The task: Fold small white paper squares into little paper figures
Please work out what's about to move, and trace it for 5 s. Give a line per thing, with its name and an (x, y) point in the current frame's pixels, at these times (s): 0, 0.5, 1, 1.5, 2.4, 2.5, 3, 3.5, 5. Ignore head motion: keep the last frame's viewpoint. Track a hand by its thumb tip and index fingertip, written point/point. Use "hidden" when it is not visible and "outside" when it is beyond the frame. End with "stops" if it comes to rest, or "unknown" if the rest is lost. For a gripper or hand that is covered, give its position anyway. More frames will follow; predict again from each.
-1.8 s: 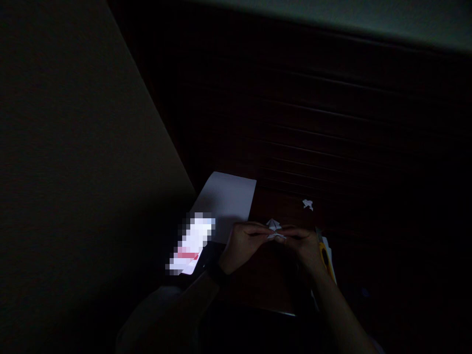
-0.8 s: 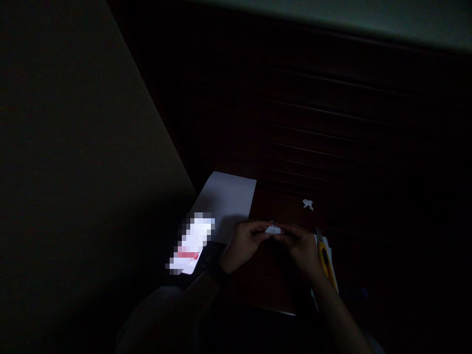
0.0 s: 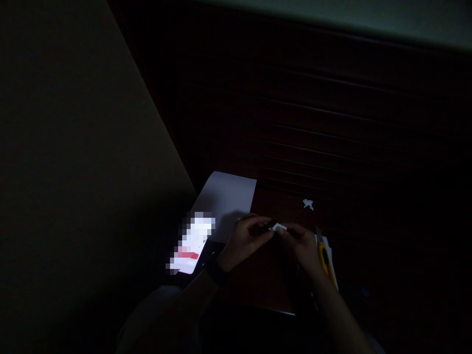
small white folded paper figure: (278, 227) (275, 237) (273, 238) (269, 235) (269, 232) (269, 231) (272, 229) (274, 234) (274, 237)
left hand: (273, 234)/(274, 221) (275, 232)/(276, 237) (273, 230)/(275, 233) (269, 227)/(269, 227) (265, 225)/(267, 225) (265, 223)/(268, 226) (273, 235)/(272, 220) (272, 234)/(275, 227) (275, 239)/(276, 236)
right hand: (280, 230)/(278, 226) (276, 236)/(277, 238) (277, 233)/(280, 229) (276, 235)/(275, 229) (274, 238)/(272, 227) (275, 237)/(273, 227) (278, 233)/(275, 224) (280, 236)/(278, 225) (279, 240)/(280, 237)

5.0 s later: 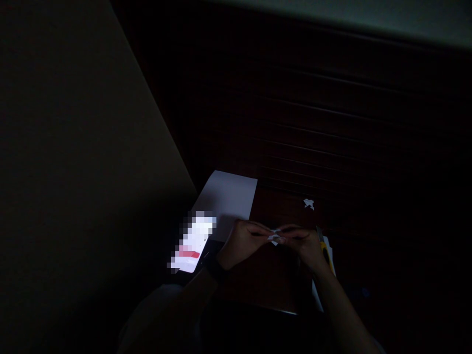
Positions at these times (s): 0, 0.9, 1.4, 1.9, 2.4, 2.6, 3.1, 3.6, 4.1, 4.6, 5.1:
left hand: (276, 238)/(276, 235) (277, 237)/(277, 238) (274, 233)/(276, 234) (272, 231)/(274, 233) (272, 232)/(275, 232) (272, 233)/(275, 233) (274, 233)/(277, 230) (271, 234)/(279, 233) (284, 248)/(279, 223) (282, 237)/(283, 231) (276, 232)/(279, 228)

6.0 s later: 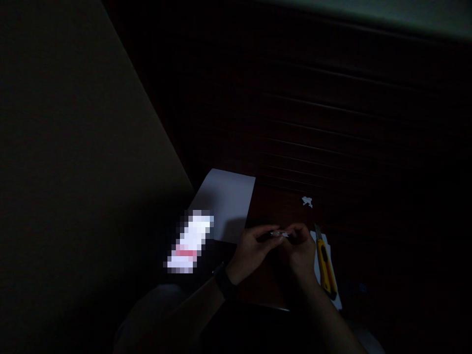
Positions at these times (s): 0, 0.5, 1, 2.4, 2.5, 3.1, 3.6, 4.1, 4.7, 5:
small white folded paper figure: (280, 234) (282, 237) (275, 235) (277, 237) (276, 236) (269, 236) (268, 240) (267, 242) (268, 243) (271, 239)
left hand: (281, 240)/(280, 228) (282, 240)/(283, 233) (272, 227)/(277, 227) (279, 240)/(282, 243) (278, 240)/(281, 236) (267, 231)/(273, 231) (267, 233)/(270, 232) (265, 235)/(261, 233) (268, 236)/(265, 229) (265, 226)/(265, 236)
right hand: (280, 236)/(288, 232) (281, 237)/(290, 232) (274, 237)/(278, 227) (279, 239)/(284, 240) (277, 237)/(282, 237) (271, 236)/(278, 228) (272, 238)/(275, 231) (269, 241)/(272, 231) (270, 244)/(271, 233) (271, 238)/(269, 231)

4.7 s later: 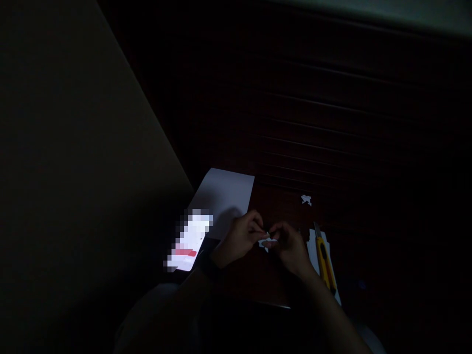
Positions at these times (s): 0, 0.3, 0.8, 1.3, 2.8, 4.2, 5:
small white folded paper figure: (267, 241) (270, 237) (273, 231) (274, 233) (273, 237) (269, 237) (272, 233)
left hand: (267, 235)/(264, 228) (264, 224)/(264, 235) (272, 238)/(274, 229) (266, 231)/(275, 229) (277, 242)/(279, 226) (267, 231)/(267, 236) (271, 231)/(274, 229)
right hand: (269, 242)/(270, 232) (270, 236)/(268, 230) (277, 232)/(273, 227) (274, 238)/(272, 229) (275, 238)/(270, 236) (270, 239)/(271, 230) (277, 233)/(275, 228)

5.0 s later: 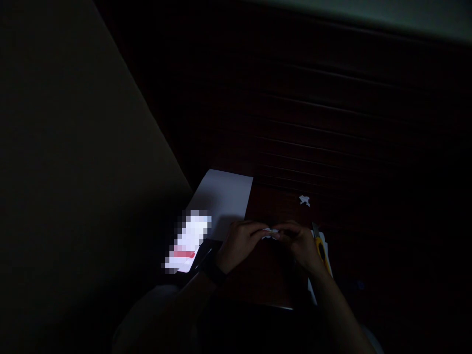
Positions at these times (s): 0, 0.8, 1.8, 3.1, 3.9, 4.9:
left hand: (270, 231)/(273, 230) (268, 236)/(273, 226) (272, 233)/(270, 221) (263, 245)/(265, 245) (261, 245)/(259, 249) (266, 249)/(271, 238)
right hand: (276, 234)/(274, 228) (278, 234)/(276, 228) (276, 232)/(278, 223) (288, 243)/(284, 241) (281, 264)/(274, 239) (300, 247)/(299, 236)

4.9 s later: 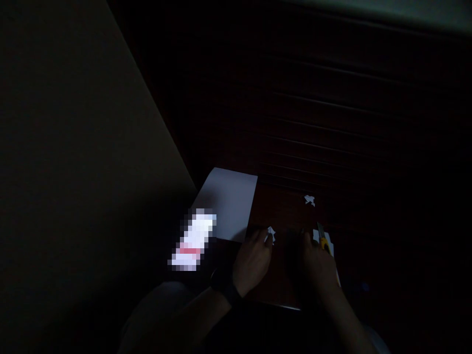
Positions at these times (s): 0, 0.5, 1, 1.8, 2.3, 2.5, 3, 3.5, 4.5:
dark slim pen: (302, 238) (307, 230) (284, 228) stops
left hand: (271, 249)/(276, 238) (280, 267)/(279, 245) stops
right hand: (305, 247)/(304, 236) (303, 229)/(301, 219) (276, 227)/(273, 227) (276, 228)/(275, 235) stops

